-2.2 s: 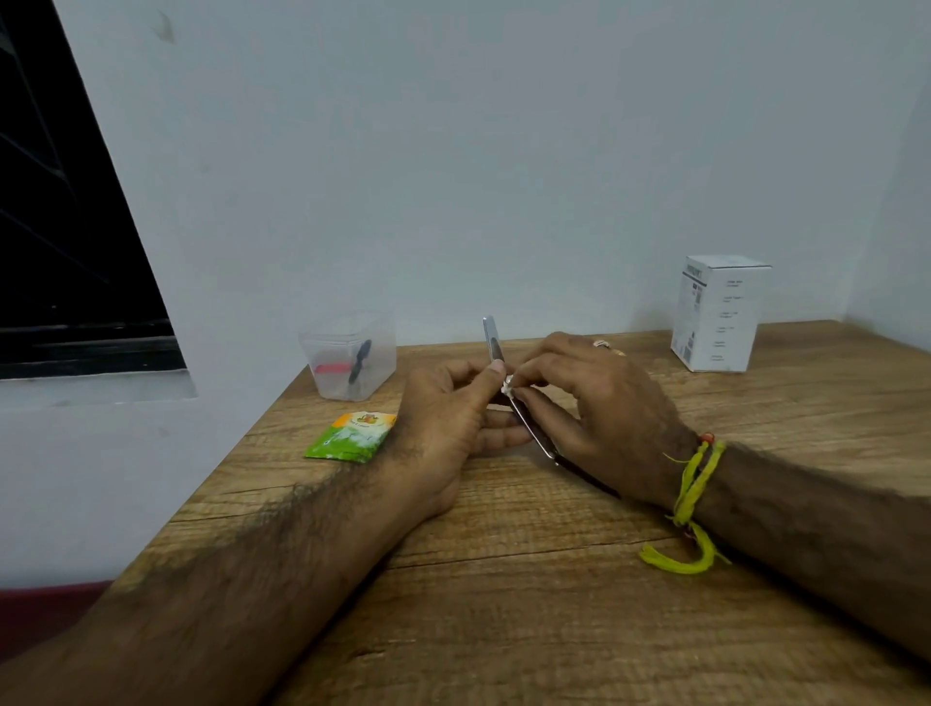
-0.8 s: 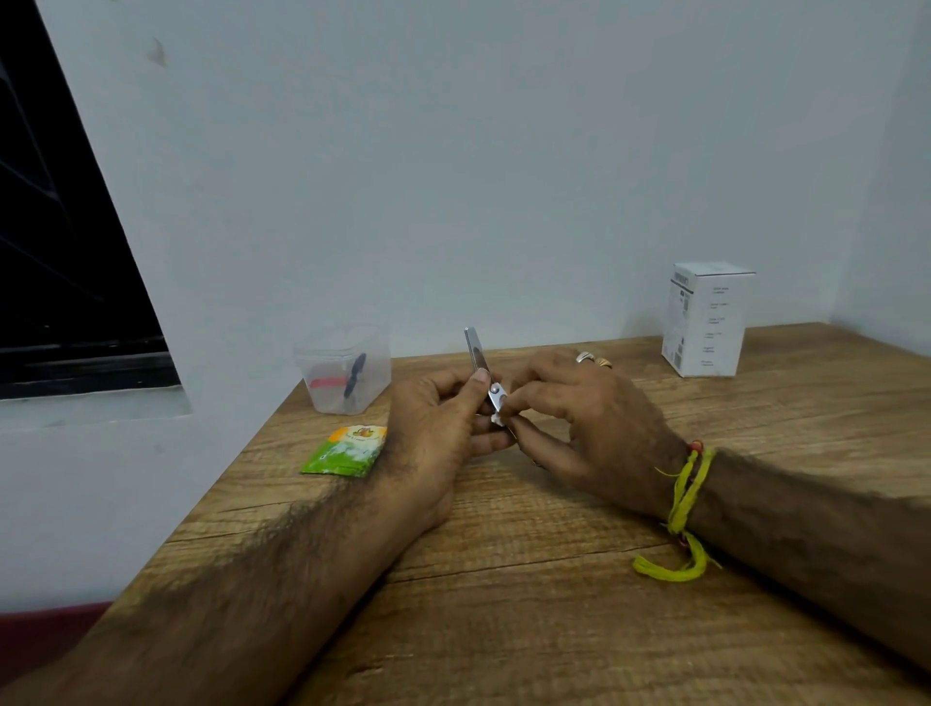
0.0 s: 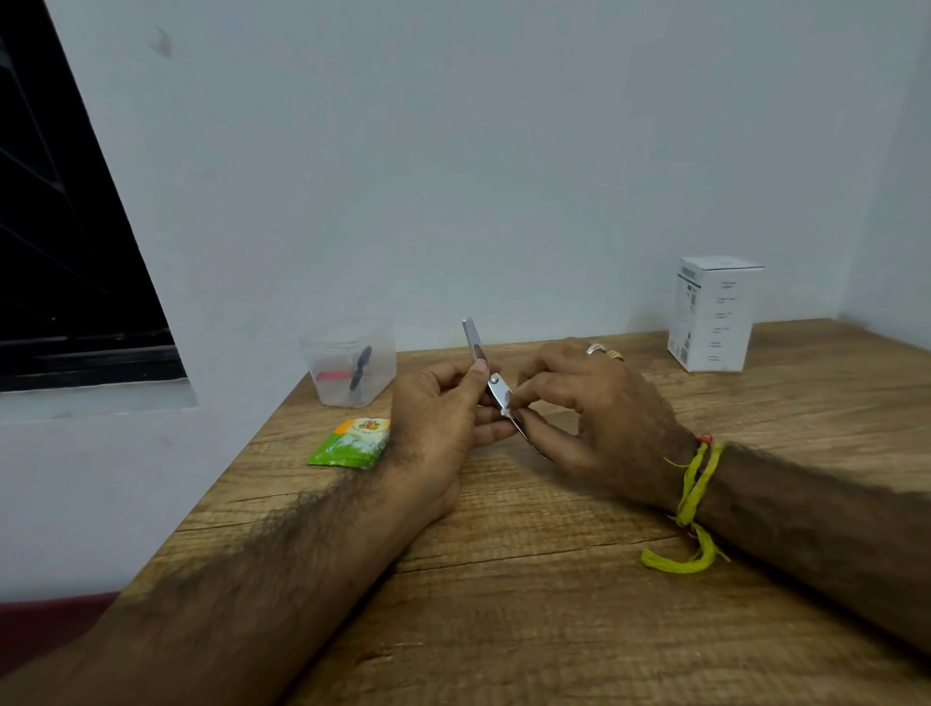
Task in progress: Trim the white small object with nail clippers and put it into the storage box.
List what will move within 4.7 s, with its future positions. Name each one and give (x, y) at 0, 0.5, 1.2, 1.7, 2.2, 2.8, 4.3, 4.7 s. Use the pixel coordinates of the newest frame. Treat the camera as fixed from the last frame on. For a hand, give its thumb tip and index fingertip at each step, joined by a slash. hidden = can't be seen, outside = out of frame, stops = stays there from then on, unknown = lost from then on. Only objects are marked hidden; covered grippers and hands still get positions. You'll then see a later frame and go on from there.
silver nail clippers with yellow lever: (502, 397) (495, 396) (491, 393) (491, 393) (487, 393) (480, 391) stops
small white wad: (505, 412) (500, 418) (500, 417) (500, 419) (500, 419) (498, 442) (507, 406) (502, 429)
left hand: (485, 364)/(502, 373) (475, 360)/(491, 366) (471, 359)/(487, 365) (469, 360)/(487, 364) (464, 357)/(482, 363) (453, 355)/(469, 360) (468, 354)/(458, 340) (470, 357)/(458, 341)
right hand: (519, 407)/(517, 403) (517, 410)/(513, 408) (515, 414)/(512, 412) (517, 419)/(513, 417) (514, 420)/(509, 419) (512, 438)/(505, 434) (520, 404)/(516, 403) (515, 427)/(510, 424)

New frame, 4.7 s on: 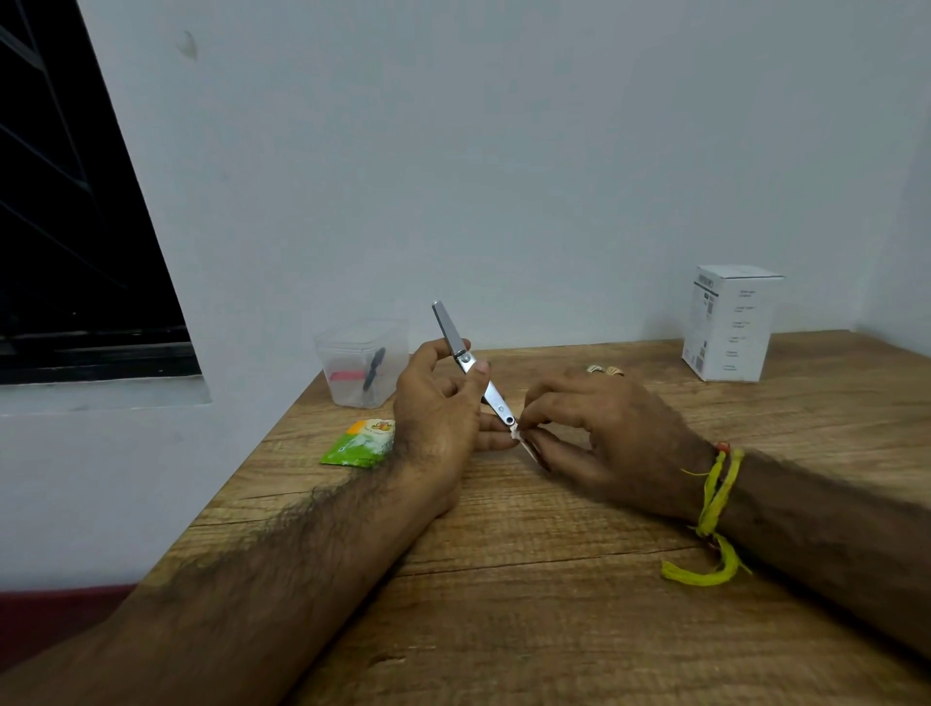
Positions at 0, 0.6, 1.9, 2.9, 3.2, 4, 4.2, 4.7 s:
small white wad: (516, 434) (511, 436) (509, 434) (516, 455) (516, 459) (520, 473) stops
right hand: (529, 432)/(524, 429) (528, 435)/(522, 432) (525, 429)/(518, 429) (526, 453)/(523, 454) (525, 459)/(525, 460) (531, 473)/(528, 475) stops

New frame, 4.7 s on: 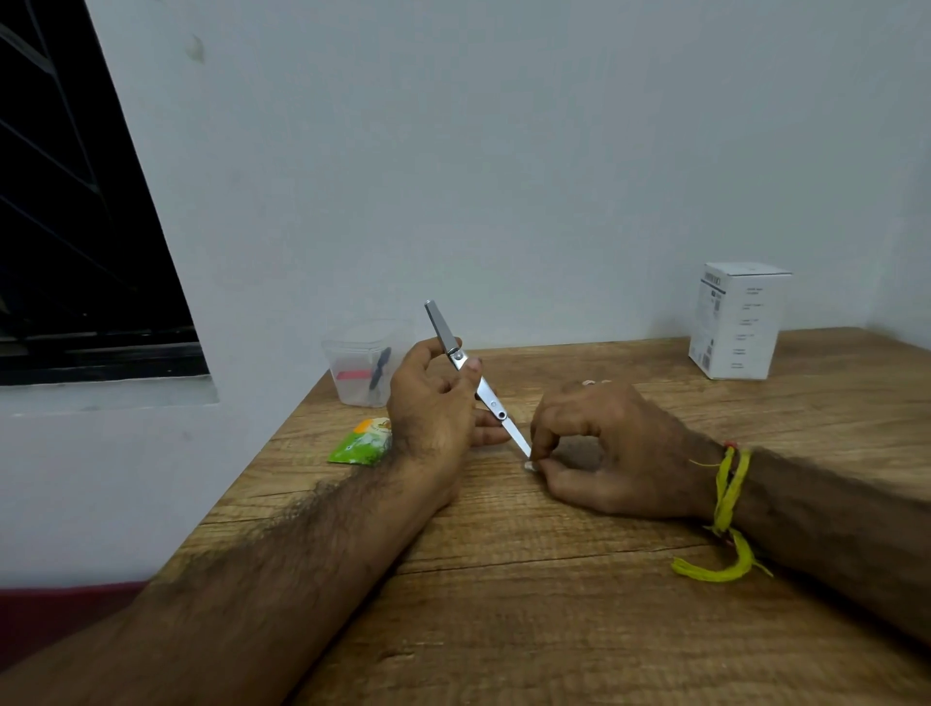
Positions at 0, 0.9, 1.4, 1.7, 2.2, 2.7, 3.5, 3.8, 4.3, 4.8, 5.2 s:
silver nail clippers with yellow lever: (482, 389) (501, 390) (488, 396) (497, 406) (551, 413) (550, 415) (535, 405) (533, 403) (522, 394) (518, 391) (503, 395)
small white wad: (528, 466) (535, 396) (539, 384) (546, 377) (538, 378) (539, 387) (535, 407) (532, 408) (527, 417) (529, 430) (520, 433)
left hand: (474, 357)/(461, 341) (499, 358)/(484, 346) (485, 353)/(521, 367) (492, 361)/(526, 362) (534, 375)/(549, 384) (534, 381)/(543, 382) (523, 371)/(526, 379) (524, 372)/(527, 379) (512, 359)/(517, 362) (506, 358)/(510, 360) (484, 355)/(487, 354)
right hand: (536, 467)/(538, 470) (549, 398)/(550, 400) (553, 386)/(556, 389) (561, 378)/(559, 379) (545, 381)/(545, 384) (552, 387)/(550, 384) (546, 406)/(545, 404) (543, 411)/(543, 409) (540, 418)/(534, 413) (542, 425)/(538, 424) (537, 433)/(529, 429)

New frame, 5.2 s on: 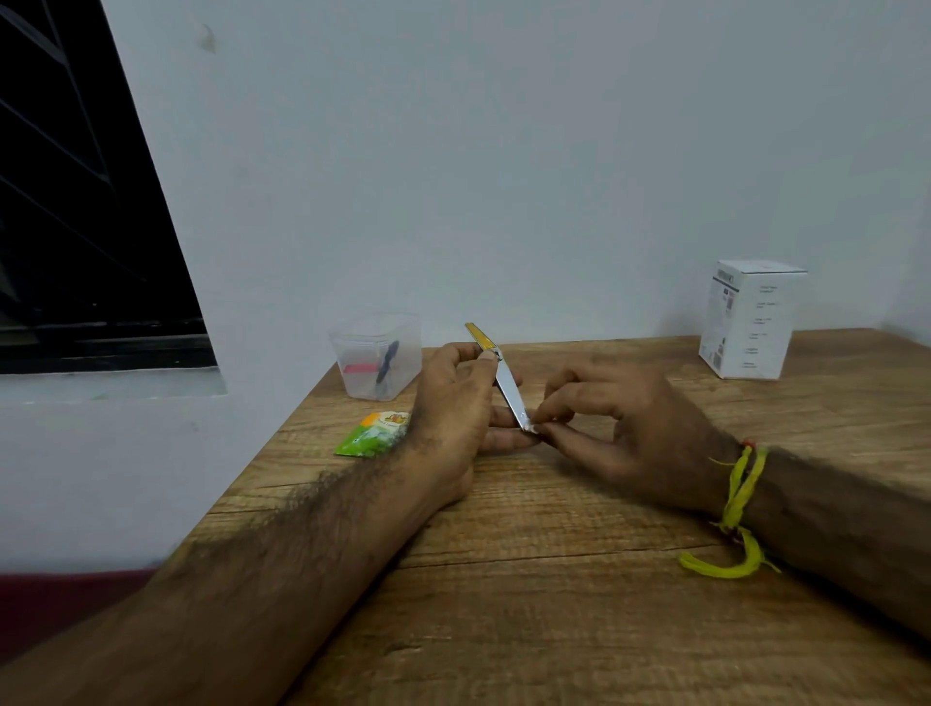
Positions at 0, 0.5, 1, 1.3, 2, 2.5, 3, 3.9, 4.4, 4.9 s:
silver nail clippers with yellow lever: (511, 390) (513, 391) (508, 388) (500, 385) (485, 378) (481, 377) (497, 370) (468, 353) (459, 347) (454, 349)
small white wad: (528, 428) (534, 436) (539, 433) (534, 427) (540, 432) (543, 430) (553, 383) (503, 351) (481, 385) (517, 347)
left hand: (492, 350)/(495, 349) (492, 353)/(494, 350) (487, 352)/(492, 351) (479, 349)/(481, 345) (457, 343)/(462, 338) (452, 342)/(457, 337) (481, 338)/(472, 333) (453, 323)/(448, 317) (456, 323)/(437, 309) (437, 315)/(451, 309)
right hand: (545, 429)/(537, 425) (550, 440)/(539, 431) (552, 438)/(548, 435) (551, 434)/(550, 435) (554, 437)/(547, 437) (560, 436)/(561, 438) (566, 393)/(564, 395) (505, 354)/(507, 364) (480, 384)/(472, 391) (512, 353)/(506, 356)

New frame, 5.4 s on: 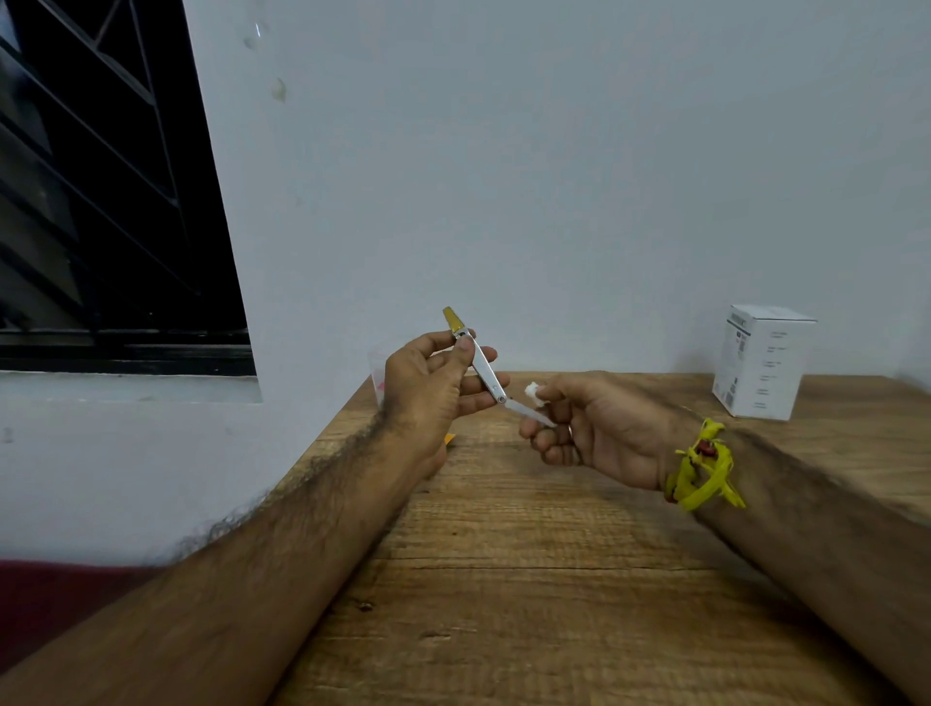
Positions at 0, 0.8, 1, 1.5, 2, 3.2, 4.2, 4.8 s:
silver nail clippers with yellow lever: (484, 368) (513, 386) (500, 381) (508, 397) (509, 412) (521, 392) (521, 414) (522, 375)
small white wad: (532, 390) (572, 380) (575, 368) (548, 367) (512, 397) (580, 325) (571, 331) (565, 357)
left hand: (469, 339)/(472, 339) (502, 356)/(494, 349) (488, 353)/(480, 349) (499, 369)/(490, 365) (506, 383)/(492, 380) (524, 376)/(541, 375) (535, 395)/(547, 391) (527, 375)/(513, 344)
right hand: (532, 393)/(520, 410) (575, 384)/(552, 413) (578, 379)/(550, 404) (542, 370)/(531, 382) (512, 390)/(505, 405) (579, 330)/(579, 333) (578, 331)/(578, 334) (563, 359)/(565, 361)

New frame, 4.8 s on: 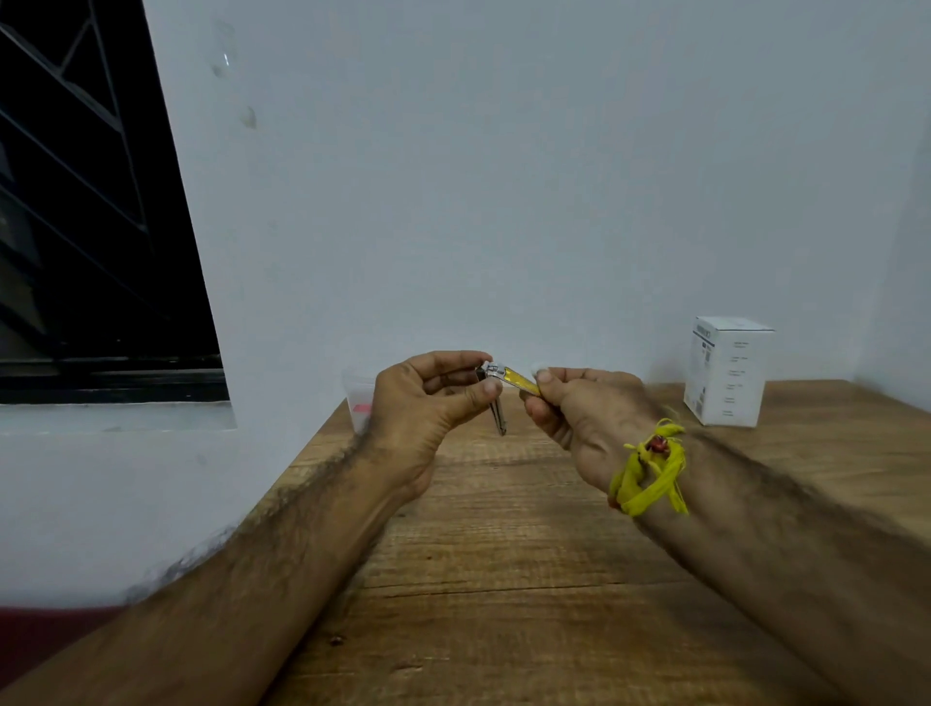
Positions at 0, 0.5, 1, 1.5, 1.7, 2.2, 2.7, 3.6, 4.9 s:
small white wad: (537, 374) (523, 386) (516, 376) (509, 383) (513, 377) (513, 380) (509, 384) (516, 396) (477, 365)
left hand: (498, 394)/(484, 363) (491, 374)/(481, 341) (489, 372)/(488, 353) (496, 377)/(486, 354) (494, 373)/(483, 350) (495, 393)/(492, 356) (491, 394)/(486, 348) (488, 409)/(483, 409) (389, 375)/(354, 347)
right hand: (535, 375)/(537, 377) (532, 383)/(528, 389) (521, 376)/(520, 381) (514, 384)/(517, 387) (517, 380)/(523, 384) (512, 385)/(518, 388) (511, 391)/(518, 394) (520, 396)/(525, 402) (486, 365)/(487, 368)

